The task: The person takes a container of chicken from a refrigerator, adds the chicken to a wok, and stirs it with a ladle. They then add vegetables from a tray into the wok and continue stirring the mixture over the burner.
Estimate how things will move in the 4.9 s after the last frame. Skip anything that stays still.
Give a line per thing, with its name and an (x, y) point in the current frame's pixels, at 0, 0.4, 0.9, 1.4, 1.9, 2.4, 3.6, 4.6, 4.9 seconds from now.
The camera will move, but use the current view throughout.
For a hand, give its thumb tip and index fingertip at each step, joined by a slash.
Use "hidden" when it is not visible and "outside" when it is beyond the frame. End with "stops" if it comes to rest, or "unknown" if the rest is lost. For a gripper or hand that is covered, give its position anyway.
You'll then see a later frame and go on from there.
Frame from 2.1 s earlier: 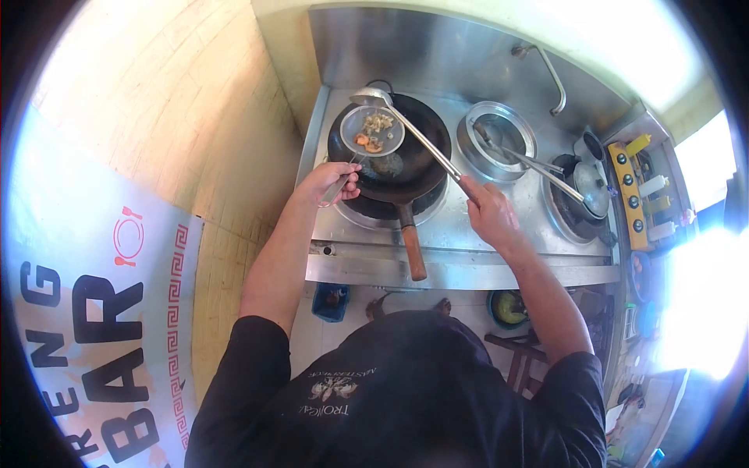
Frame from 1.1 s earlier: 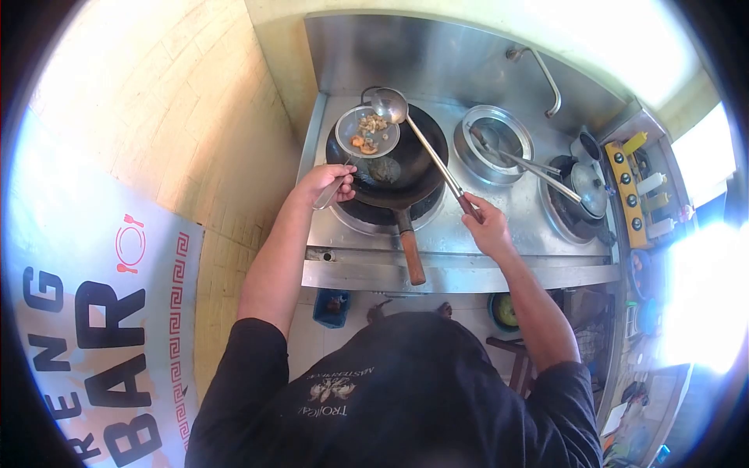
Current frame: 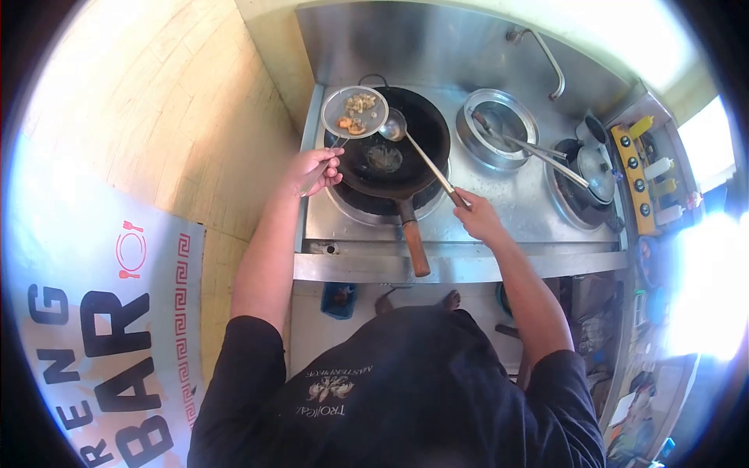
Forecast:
round metal mesh strainer with fried seafood: (355, 112) (353, 110) (352, 106) (353, 108) (354, 106) (361, 109) (354, 107) (371, 128) (365, 122)
long steel ladle with wooden grip: (427, 161) (413, 177) (423, 171) (416, 175) (414, 188) (432, 171) (416, 194) (401, 139) (413, 133)
left hand: (335, 148)/(343, 149) (331, 147)/(341, 147) (330, 143)/(340, 143) (332, 144)/(341, 144) (333, 144)/(343, 143) (342, 153)/(352, 152) (332, 151)/(342, 148) (357, 167)/(366, 169) (352, 167)/(360, 166)
right hand: (457, 208)/(458, 185) (455, 219)/(447, 197) (466, 219)/(458, 200) (460, 213)/(451, 193) (462, 243)/(454, 219) (450, 210)/(453, 195) (446, 232)/(437, 220) (477, 217)/(472, 189) (474, 213)/(476, 189)

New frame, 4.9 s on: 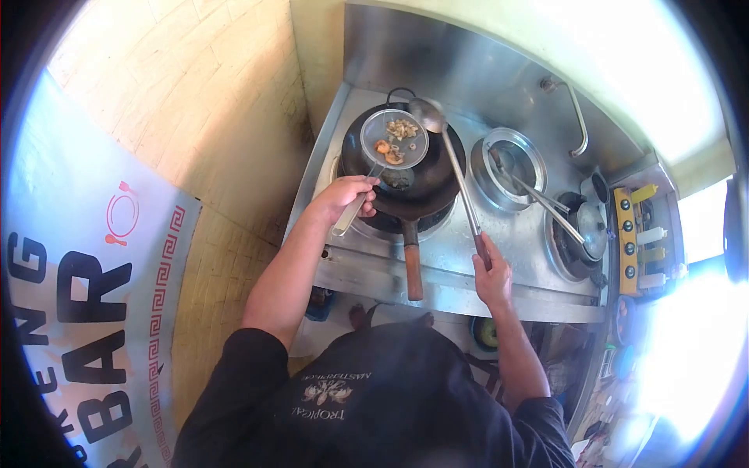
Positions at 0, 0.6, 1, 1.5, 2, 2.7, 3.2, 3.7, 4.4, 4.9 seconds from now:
round metal mesh strainer with fried seafood: (394, 139) (394, 140) (395, 147) (394, 148) (398, 148) (401, 149) (401, 149) (400, 147) (402, 147) (415, 151)
long steel ladle with wooden grip: (455, 172) (432, 200) (423, 207) stops
left hand: (371, 181)/(378, 181) (368, 193)/(378, 190) (372, 206)/(383, 200) (373, 208)/(383, 202) (373, 209)/(384, 202) (376, 211)/(385, 204) stops
right hand: (479, 252)/(486, 229) (461, 227)/(463, 217) (408, 141)/(400, 142) (405, 144)/(404, 145) (429, 122)/(424, 116) (427, 165)/(424, 158) (425, 150)/(424, 148) (415, 147)/(412, 146) (418, 145)/(419, 148) (455, 126)/(460, 126)

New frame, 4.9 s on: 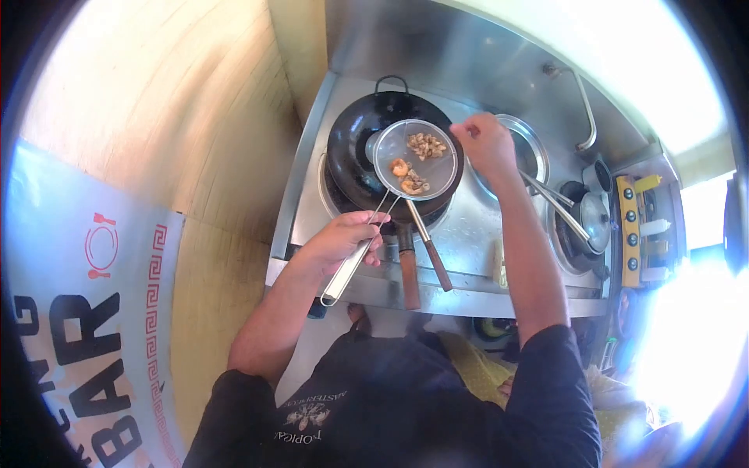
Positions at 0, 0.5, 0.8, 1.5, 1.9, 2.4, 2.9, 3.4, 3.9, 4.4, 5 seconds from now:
round metal mesh strainer with fried seafood: (414, 160) (399, 138) (407, 141) (512, 160) (615, 185) (607, 174) (601, 177) stops
left hand: (377, 227)/(388, 216) (384, 195)/(393, 192) (401, 188)/(406, 187) (521, 235)/(520, 223) (633, 232)/(627, 227) (617, 191)/(616, 194) (610, 186)/(609, 192) (624, 239)/(617, 241) (454, 344)/(437, 340) (475, 333)/(458, 339) (480, 328)/(464, 335)
right hand: (459, 125)/(464, 125) (524, 287)/(525, 291) (546, 308)/(546, 317) (573, 309)/(570, 312) (586, 315)/(582, 317) (584, 341)/(580, 343) (587, 340)/(583, 340) (591, 317)/(590, 312) (629, 210)/(628, 209) (608, 178)/(607, 176) (604, 180)/(604, 179)

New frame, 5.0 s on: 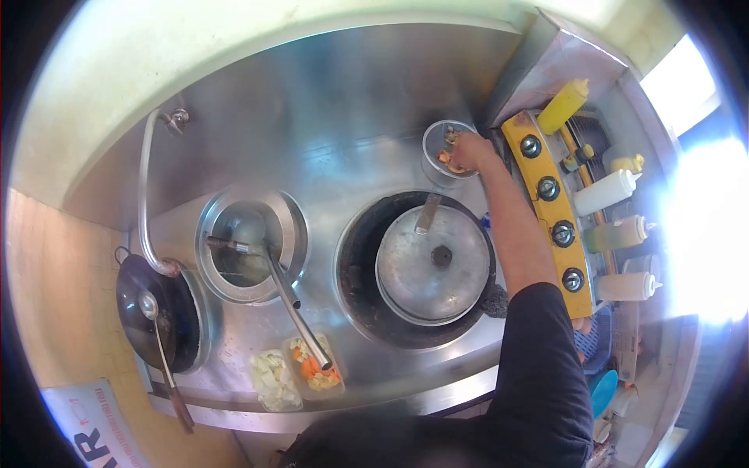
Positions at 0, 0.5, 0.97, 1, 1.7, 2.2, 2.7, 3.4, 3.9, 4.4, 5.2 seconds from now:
long steel ladle with wooden grip: (161, 355) (161, 355) (161, 355) (161, 355) (152, 378) (146, 353) (155, 373) stops
left hand: (284, 438)/(283, 439) outside (219, 452)/(230, 450) (209, 447)/(219, 444) (175, 424)/(184, 425) (240, 464)/(248, 459) outside outside outside/(256, 464) (206, 453)/(211, 446) (179, 418)/(188, 415)
right hand: (458, 154)/(463, 149) (482, 162)/(484, 156) (198, 413)/(202, 403) (187, 409)/(192, 400) (182, 413)/(172, 393) (177, 387)/(165, 366) (232, 400)/(237, 387) (303, 362)/(314, 353) (301, 367)/(306, 359) (313, 365)/(319, 362) (291, 381)/(293, 374)

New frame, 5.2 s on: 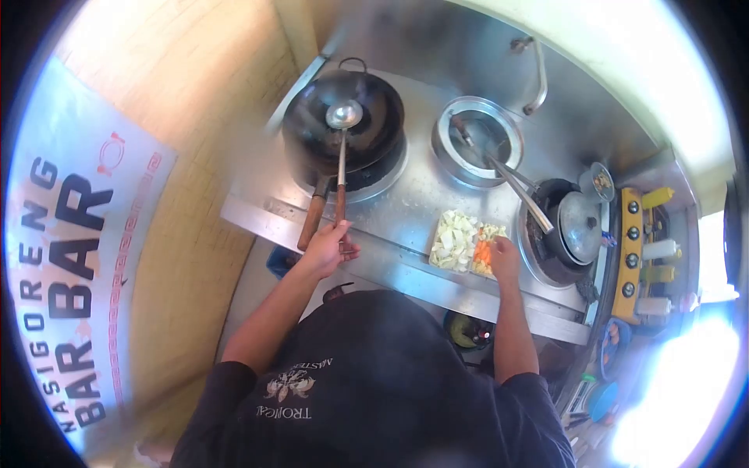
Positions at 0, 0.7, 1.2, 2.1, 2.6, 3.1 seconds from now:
long steel ladle with wooden grip: (342, 159) (357, 141) (339, 170) (355, 151) (337, 175) (411, 193)
left hand: (337, 220)/(346, 224) (281, 280)/(291, 279) (258, 317)/(261, 321) (255, 312)/(258, 316) (252, 314)/(254, 318) (266, 313)/(264, 312)
right hand: (492, 240)/(492, 237) (385, 189)/(384, 171) (361, 211)/(362, 201) (383, 199)/(385, 183) (361, 215)/(362, 203) (451, 269)/(450, 247)

